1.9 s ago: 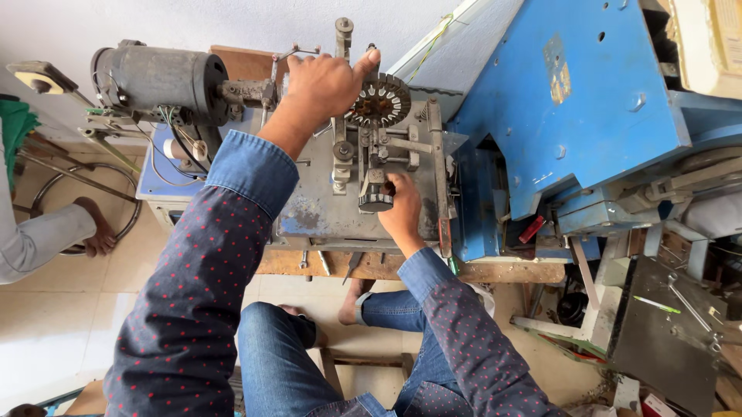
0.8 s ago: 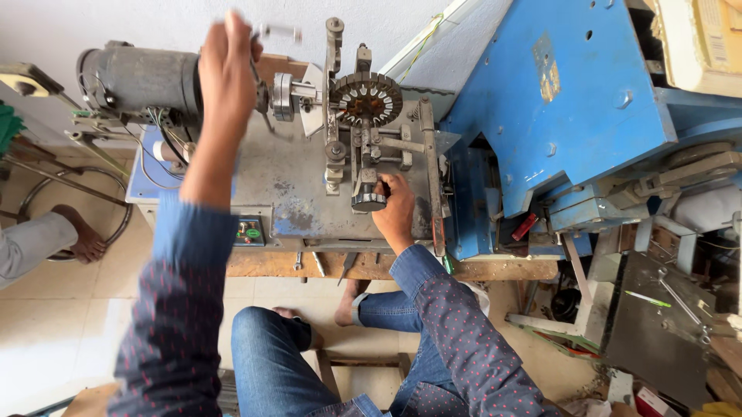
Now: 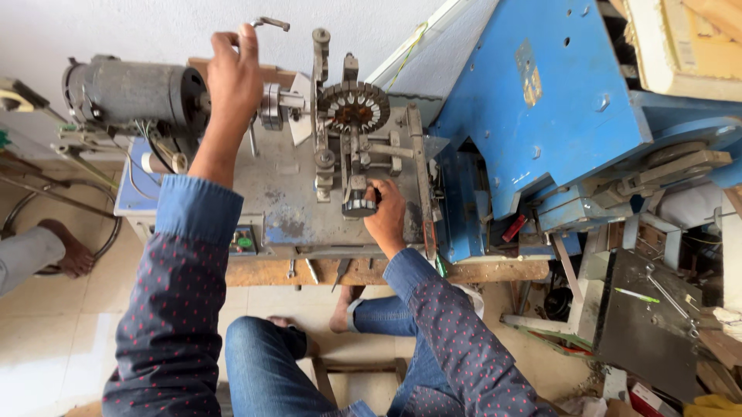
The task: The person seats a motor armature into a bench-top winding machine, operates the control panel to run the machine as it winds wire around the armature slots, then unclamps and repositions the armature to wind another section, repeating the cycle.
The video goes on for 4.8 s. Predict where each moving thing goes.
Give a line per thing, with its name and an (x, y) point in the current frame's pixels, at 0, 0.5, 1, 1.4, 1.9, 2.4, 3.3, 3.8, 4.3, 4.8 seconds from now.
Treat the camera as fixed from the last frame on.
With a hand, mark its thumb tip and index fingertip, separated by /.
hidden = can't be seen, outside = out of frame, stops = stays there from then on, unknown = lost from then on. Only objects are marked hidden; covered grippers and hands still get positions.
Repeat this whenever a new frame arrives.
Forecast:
bent metal winding arm with hub: (252, 104) (240, 111) (225, 96) stops
metal clamp with round knob: (359, 205) (355, 204) (342, 201) stops
left hand: (248, 30)/(240, 43) (203, 134)/(212, 112) (246, 274)/(213, 260) (256, 268)/(214, 247) (260, 269)/(218, 247) (240, 262)/(216, 247) (310, 241)/(249, 214) (311, 238)/(251, 210) stops
right hand: (370, 187)/(369, 183) (372, 183)/(371, 178) (375, 84)/(348, 117) (373, 85)/(346, 121) (375, 84)/(347, 121) (375, 85)/(348, 121) (375, 86)/(346, 115) stops

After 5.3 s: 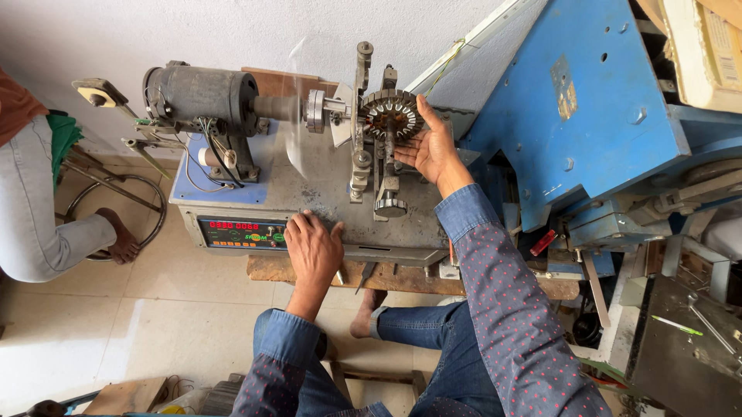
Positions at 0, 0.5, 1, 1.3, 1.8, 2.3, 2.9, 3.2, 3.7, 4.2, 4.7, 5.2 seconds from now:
left hand: (342, 223)/(304, 210) (333, 220)/(325, 214) stops

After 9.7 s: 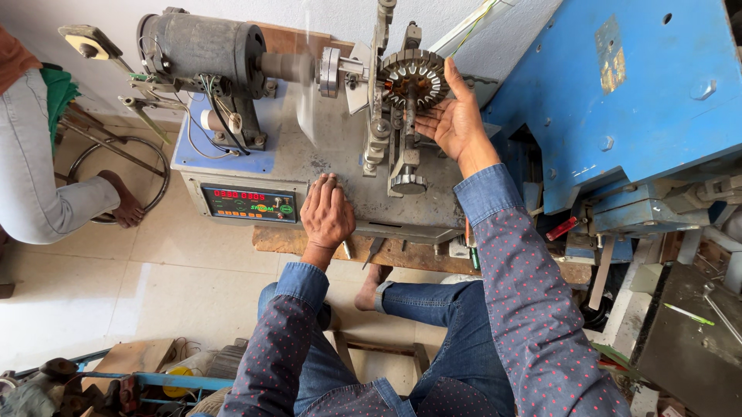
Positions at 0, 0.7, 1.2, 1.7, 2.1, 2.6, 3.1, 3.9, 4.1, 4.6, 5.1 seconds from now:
left hand: (341, 197)/(339, 183) (342, 196)/(338, 181) (342, 196)/(338, 181) (344, 193)/(340, 185) (319, 107)/(280, 52) (321, 81)/(303, 63) (306, 25)/(314, 38) (363, 147)/(370, 137) (359, 149)/(369, 138) (361, 154)/(369, 137) (358, 107)/(356, 85)
right hand: (455, 65)/(417, 90) (455, 63)/(416, 89) (456, 63)/(416, 90) (458, 65)/(414, 94) (433, 144)/(418, 164) (418, 176)/(415, 179) (423, 169)/(414, 176) (403, 124)/(405, 107) (394, 128)/(394, 101) (400, 135)/(397, 126) (408, 135)/(396, 123)

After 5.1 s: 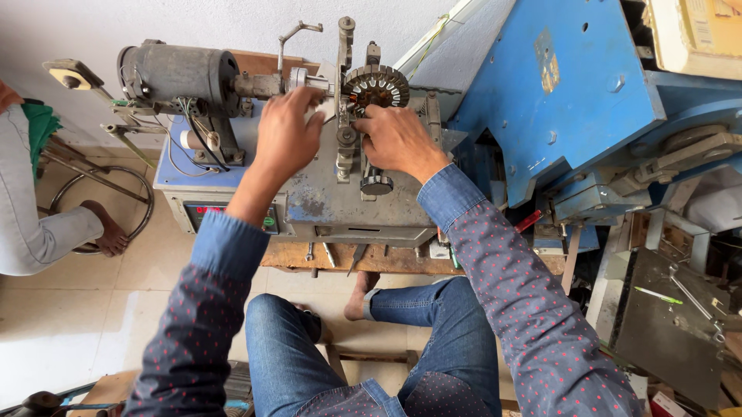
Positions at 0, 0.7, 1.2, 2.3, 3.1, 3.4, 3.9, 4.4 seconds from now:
left hand: (321, 115)/(318, 97) (349, 115)/(347, 48) (352, 132)/(368, 50) (357, 130)/(395, 59) (358, 129)/(392, 55) (353, 123)/(391, 58) (342, 94)/(353, 64) (350, 92)/(354, 71)
right hand: (369, 138)/(358, 129) (371, 143)/(362, 136) (404, 160)/(393, 139) (450, 229)/(447, 214) (460, 227)/(447, 215) stops

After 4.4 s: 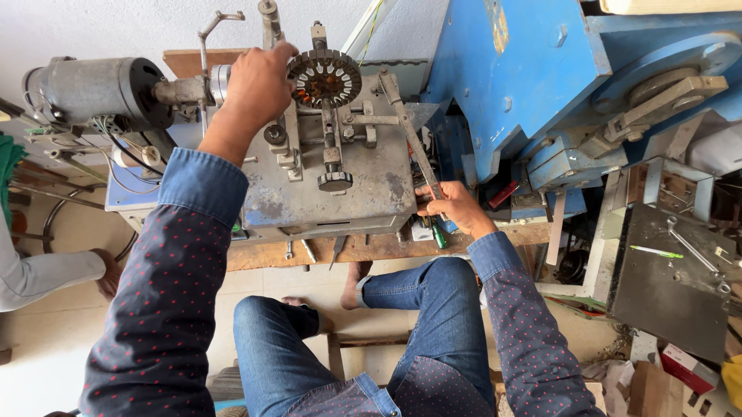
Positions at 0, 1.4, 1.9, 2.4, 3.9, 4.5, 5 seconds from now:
round slotted motor armature: (325, 79) (320, 79) (321, 79) (320, 78) (312, 78) (305, 77) (298, 71)
left hand: (288, 81)/(288, 58) (276, 77)/(281, 64) (275, 74)/(278, 63) (284, 78)/(278, 65) (280, 67)/(276, 58) (237, 89)/(241, 57) (248, 125)/(237, 69)
right hand: (429, 205)/(418, 194) (419, 209)/(417, 195) (419, 210)/(418, 196) (420, 209)/(418, 196) (404, 215)/(410, 199) (341, 131)/(353, 54) (306, 90)/(298, 45)

